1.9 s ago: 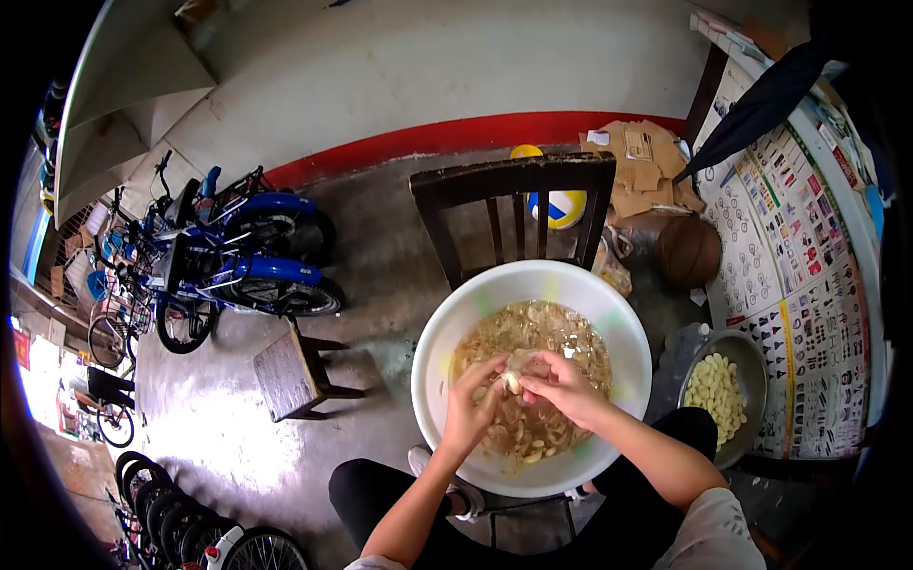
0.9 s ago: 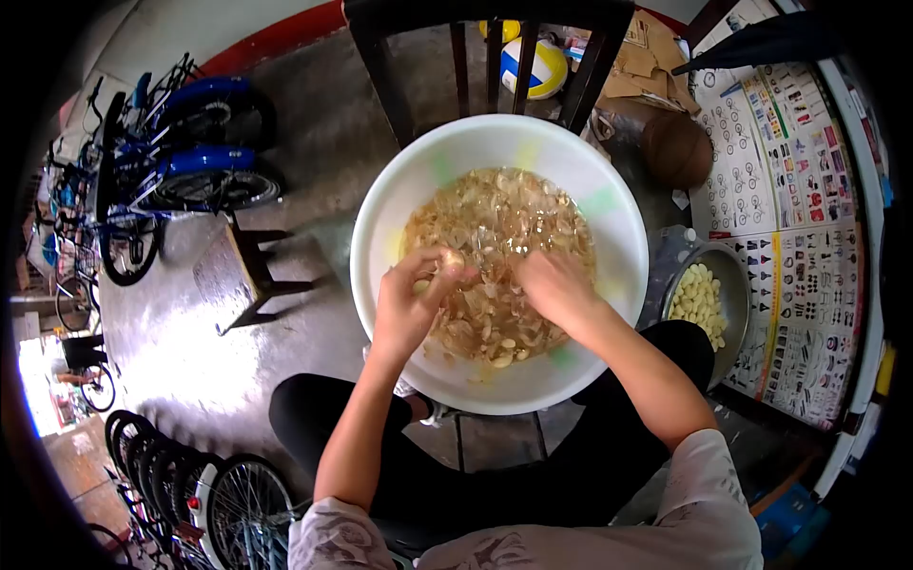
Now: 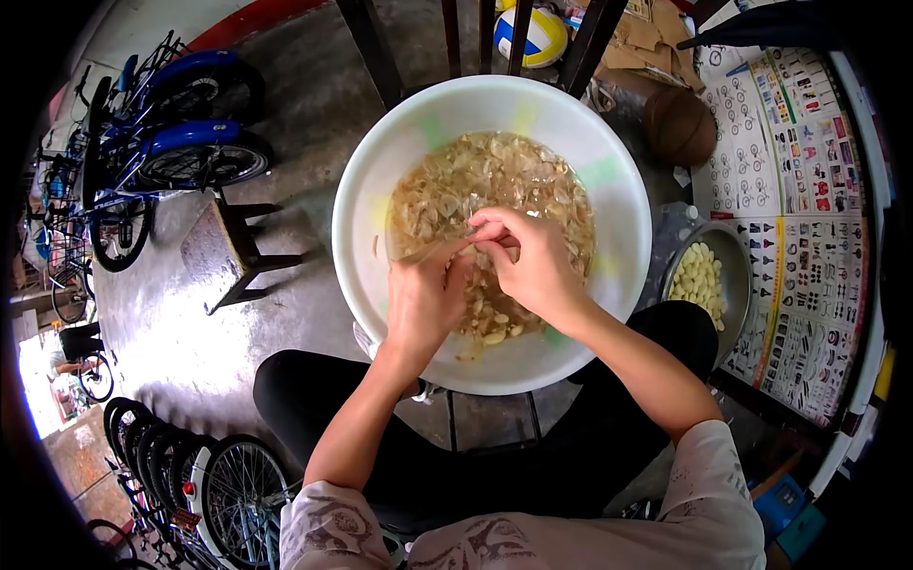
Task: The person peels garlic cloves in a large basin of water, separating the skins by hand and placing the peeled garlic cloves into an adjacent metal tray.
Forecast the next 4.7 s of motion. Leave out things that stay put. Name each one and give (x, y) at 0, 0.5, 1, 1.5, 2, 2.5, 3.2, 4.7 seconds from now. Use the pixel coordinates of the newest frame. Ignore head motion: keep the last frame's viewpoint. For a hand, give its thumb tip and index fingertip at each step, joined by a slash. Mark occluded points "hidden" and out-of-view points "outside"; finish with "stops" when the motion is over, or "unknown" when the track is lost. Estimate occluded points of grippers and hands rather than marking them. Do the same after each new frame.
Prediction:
garlic clove: (468, 247) hidden hidden hidden (468, 241) (476, 244) (488, 242) (471, 241)
left hand: (464, 259)/(466, 240) (460, 264)/(471, 240) (458, 266)/(482, 240) (454, 257)/(475, 232) (455, 250)/(474, 233) (479, 257)/(478, 237) (486, 249)/(486, 237) (482, 253)/(468, 233)
right hand: (482, 243)/(474, 221) (485, 242)/(485, 226) (487, 242)/(484, 230) (493, 249)/(482, 238) (489, 242)/(474, 228) (492, 244)/(490, 235) (500, 245)/(504, 238) (493, 239)/(485, 226)

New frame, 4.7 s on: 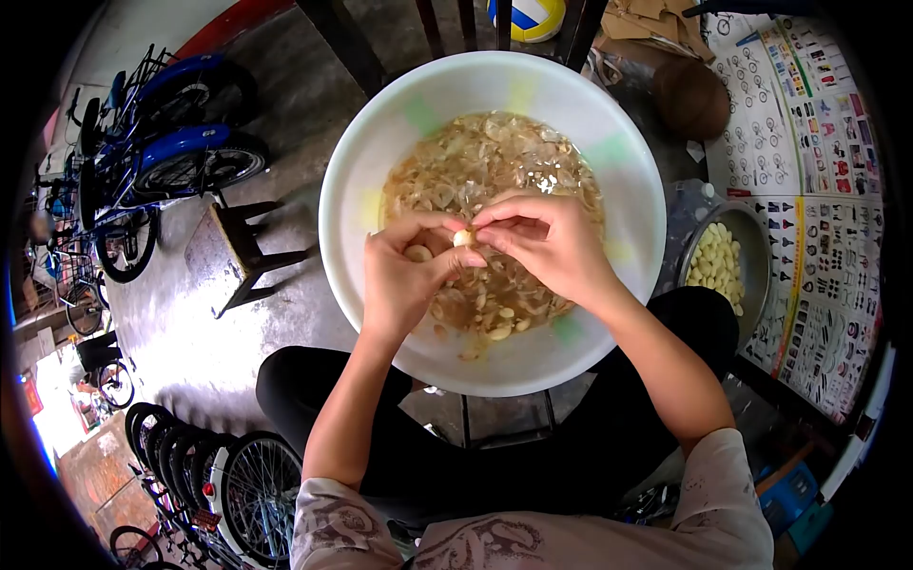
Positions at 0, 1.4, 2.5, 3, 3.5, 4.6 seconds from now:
garlic clove: (462, 238) (447, 230) (463, 245) (442, 235) (452, 223) (454, 235)
left hand: (475, 250)/(459, 228) (444, 238)/(438, 214) (466, 252)/(443, 242) (440, 245)/(417, 240) (451, 232)/(446, 216) (447, 240)/(448, 225)
right hand: (485, 235)/(476, 221) (472, 265)/(467, 220) (482, 249)/(481, 249) (499, 227)/(487, 241) (471, 252)/(474, 227) (506, 216)/(506, 203)

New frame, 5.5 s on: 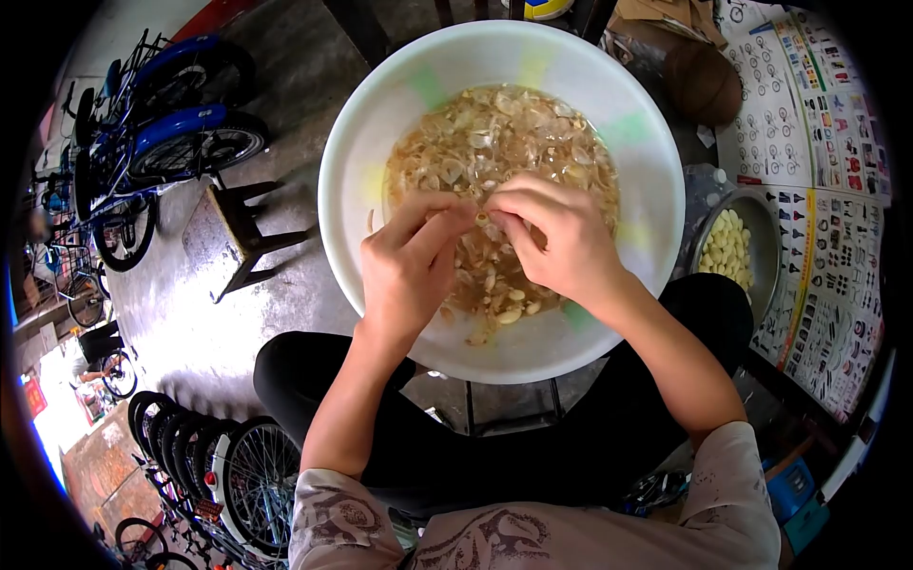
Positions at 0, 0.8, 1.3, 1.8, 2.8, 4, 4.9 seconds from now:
garlic clove: hidden hidden (428, 193) (398, 192) (340, 191) (344, 187) hidden
left hand: (449, 223)/(465, 218) (452, 231)/(487, 211) (417, 190)/(431, 172) (460, 226)/(449, 227) (365, 173)/(354, 163) (364, 170)/(357, 159) (363, 163)/(363, 154)
right hand: (500, 217)/(498, 207) (504, 218)/(494, 225) (507, 232)/(507, 229) (528, 240)/(525, 239) (434, 313)/(433, 260) (449, 218)/(462, 143) (425, 242)/(417, 215)

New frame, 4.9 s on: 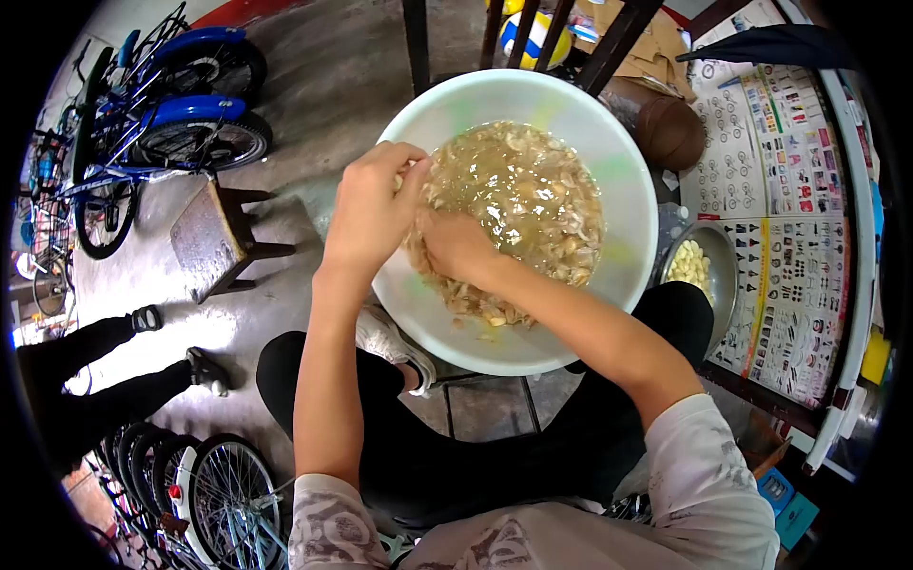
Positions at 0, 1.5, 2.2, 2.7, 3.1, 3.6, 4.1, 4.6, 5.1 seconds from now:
garlic clove: hidden hidden hidden hidden hidden (325, 188) (426, 192) (438, 197) (434, 201)
left hand: (423, 164)/(420, 159) (438, 164)/(438, 158) (370, 155)/(373, 153) (427, 158)/(438, 141) (418, 174)/(423, 170) (355, 167)/(357, 160) (448, 173)/(456, 162) (463, 181)/(473, 169) (460, 186)/(465, 176)
right hand: (436, 253)/(430, 229) (503, 242)/(515, 227) (472, 219)/(455, 198) (469, 225)/(459, 210) (478, 235)/(447, 207) (517, 241)/(492, 214) (519, 308)/(481, 245) (480, 299)/(476, 284) (488, 302)/(464, 281)

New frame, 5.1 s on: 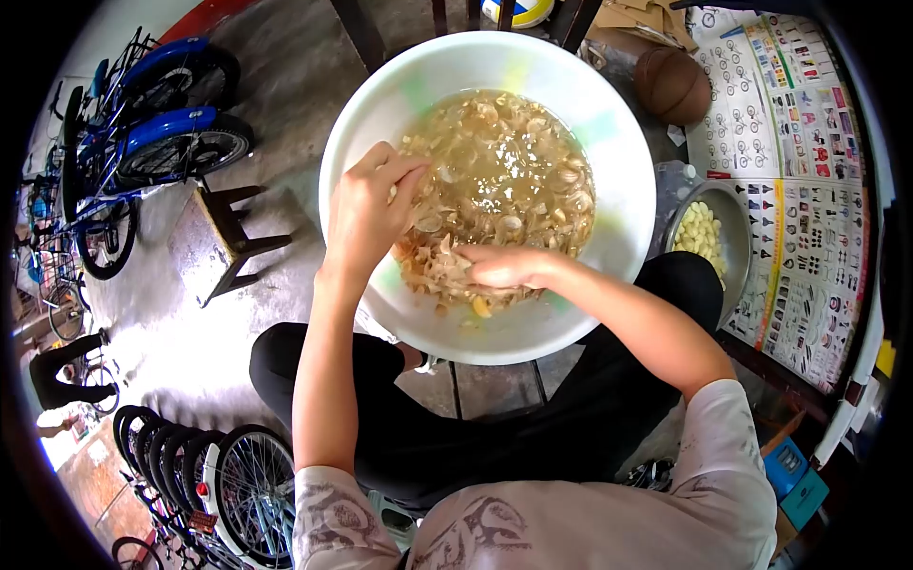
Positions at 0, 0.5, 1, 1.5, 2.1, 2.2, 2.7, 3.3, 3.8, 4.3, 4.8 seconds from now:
garlic clove: (392, 191) (391, 193) (393, 184) (375, 183) (362, 190) (363, 188) (375, 182) (378, 187) (386, 181) (390, 175) (383, 184)
left hand: (419, 170)/(424, 159) (415, 173)/(423, 161) (422, 165)/(427, 156) (406, 160)/(413, 150) (393, 165)/(402, 150) (396, 163)/(403, 150) (407, 160)/(414, 147) (407, 164)/(412, 153) (411, 159)/(416, 149) (416, 156)/(423, 146) (409, 161)/(416, 151)
right hand: (466, 289)/(444, 265) (464, 273)/(431, 224) (416, 258)/(390, 240) (413, 251)/(401, 247) (432, 230)/(397, 183) (423, 219)/(393, 187) (440, 245)/(402, 209) (539, 275)/(470, 252) (490, 274)/(481, 271) (509, 295)/(474, 281) (451, 262)/(451, 257)

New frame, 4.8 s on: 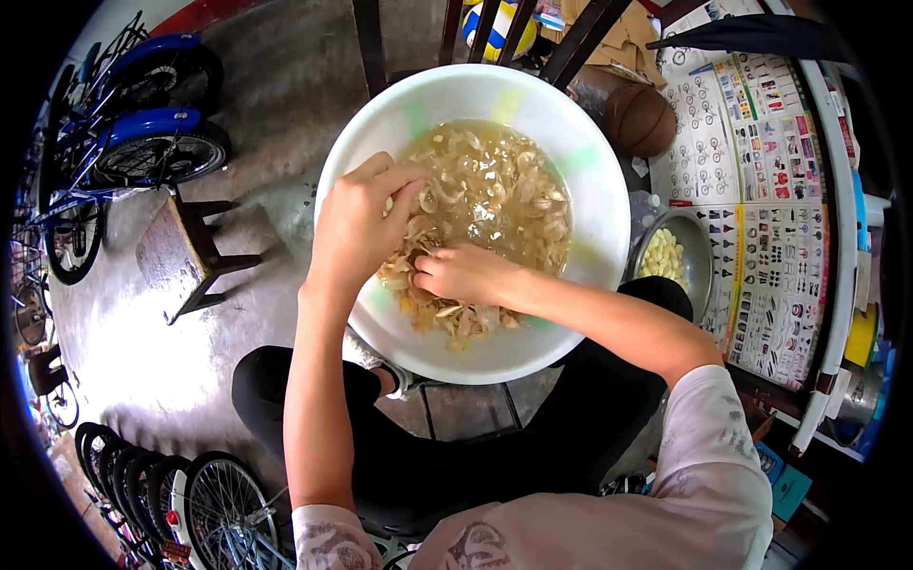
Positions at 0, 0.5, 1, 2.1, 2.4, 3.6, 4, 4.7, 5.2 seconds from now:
handful of wet garlic skins: hidden hidden hidden hidden hidden hidden (394, 251) (454, 161) (445, 121)
left hand: (416, 183)/(422, 174) (423, 185)/(428, 178) (427, 199)/(433, 190) (409, 192)/(417, 185) (412, 193)/(416, 183) (397, 191)/(407, 180) (402, 193)/(412, 182) (387, 185)/(394, 180) (398, 185)/(404, 178)
right hand: (436, 286)/(435, 281) (494, 284)/(467, 270) (509, 220)/(494, 157) (541, 255)/(531, 225) (497, 215)/(495, 159) (382, 270)/(370, 213) (383, 242)/(372, 231) (437, 150)/(430, 151) (425, 127)/(434, 107)

